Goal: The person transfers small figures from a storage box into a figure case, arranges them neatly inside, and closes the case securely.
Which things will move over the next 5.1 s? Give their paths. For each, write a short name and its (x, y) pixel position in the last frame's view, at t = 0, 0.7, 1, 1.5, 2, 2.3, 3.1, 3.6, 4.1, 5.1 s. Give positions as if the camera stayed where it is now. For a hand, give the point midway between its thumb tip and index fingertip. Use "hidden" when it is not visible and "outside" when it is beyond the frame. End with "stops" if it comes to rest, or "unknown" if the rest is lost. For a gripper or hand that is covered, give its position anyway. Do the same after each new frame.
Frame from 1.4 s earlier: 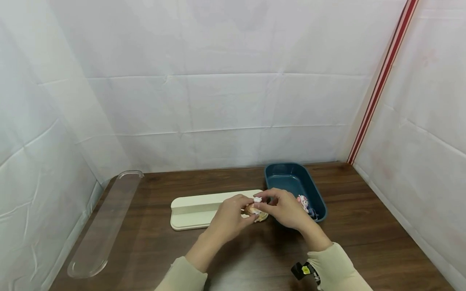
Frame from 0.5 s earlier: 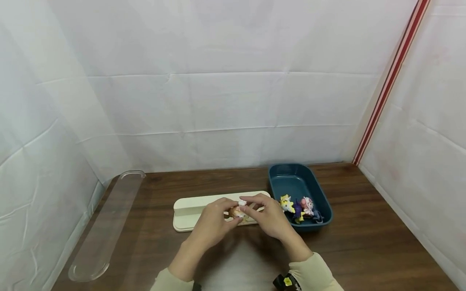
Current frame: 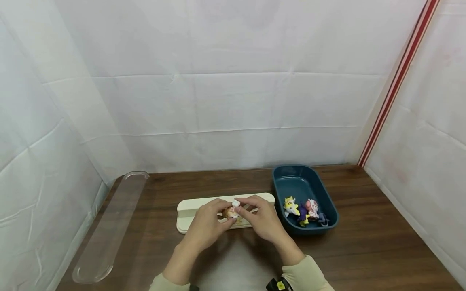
orange-haired figurine with white hat: (233, 213) (222, 211) (218, 213) (216, 214) (213, 213) (210, 212) (199, 213) (197, 213) (191, 214) (186, 214)
left hand: (231, 210) (220, 209) (217, 209) (214, 211) (211, 210) (207, 208) (198, 210) (196, 208) (189, 208) (185, 208)
right hand: (230, 201) (219, 200) (215, 202) (213, 203) (212, 202) (211, 203) (206, 211) (204, 212) (202, 216) (199, 221)

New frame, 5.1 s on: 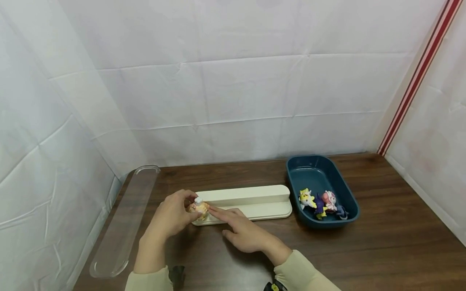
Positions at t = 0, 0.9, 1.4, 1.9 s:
left hand: (197, 203) (198, 197) (199, 190) (213, 185)
right hand: (212, 216) (212, 216) (216, 209) (230, 200)

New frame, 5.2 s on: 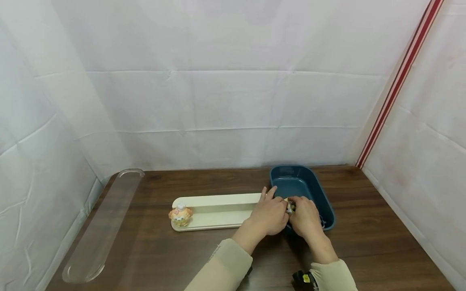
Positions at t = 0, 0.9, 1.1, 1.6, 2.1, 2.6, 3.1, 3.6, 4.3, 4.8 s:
yellow and white figurine: (289, 206) (290, 204) (291, 203) (292, 200) (291, 198) (286, 199) stops
left hand: (281, 206) (281, 203) (282, 203) (283, 200) (283, 196) (283, 195) (281, 191) (277, 188) (275, 190) (272, 191)
right hand: (282, 203) (283, 200) (284, 199) (284, 193) (282, 191) (281, 187) (280, 187) (282, 193) (282, 188) (279, 188)

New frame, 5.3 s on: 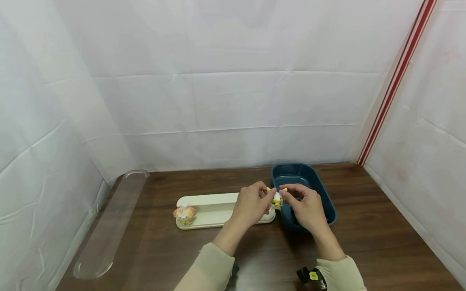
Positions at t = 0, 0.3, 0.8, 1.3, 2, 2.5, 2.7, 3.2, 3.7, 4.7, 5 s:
yellow and white figurine: (277, 199) (274, 201) (266, 203) (257, 208) (243, 211) (236, 211) (232, 210) (222, 210) (215, 211) (210, 210) (209, 210)
left hand: (267, 191) (264, 194) (256, 196) (247, 200) (234, 203) (226, 203) (223, 203) (214, 207) (208, 208) stops
right hand: (274, 187) (271, 189) (264, 192) (256, 197) (241, 201) (233, 199) (230, 199) (221, 200) (216, 201) (210, 203) (209, 203)

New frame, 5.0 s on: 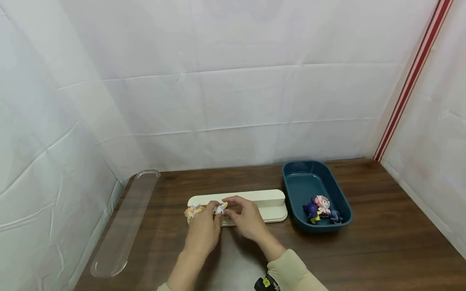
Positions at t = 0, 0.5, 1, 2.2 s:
left hand: (216, 206) (215, 206) (216, 205) (225, 200)
right hand: (219, 203) (220, 202) (220, 202) (228, 198)

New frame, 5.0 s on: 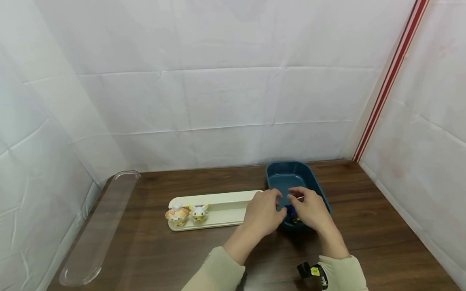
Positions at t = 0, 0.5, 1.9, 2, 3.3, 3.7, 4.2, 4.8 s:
purple and yellow figurine: (292, 213) (292, 213) (297, 208) (296, 207) (294, 202) (293, 199) (292, 195) (292, 191)
left hand: (278, 200) (285, 202) (289, 208) (289, 208) (288, 200) (287, 196) (286, 193) (284, 187)
right hand: (282, 190) (288, 193) (288, 196) (288, 196) (291, 190) (291, 188) (290, 187) (289, 184)

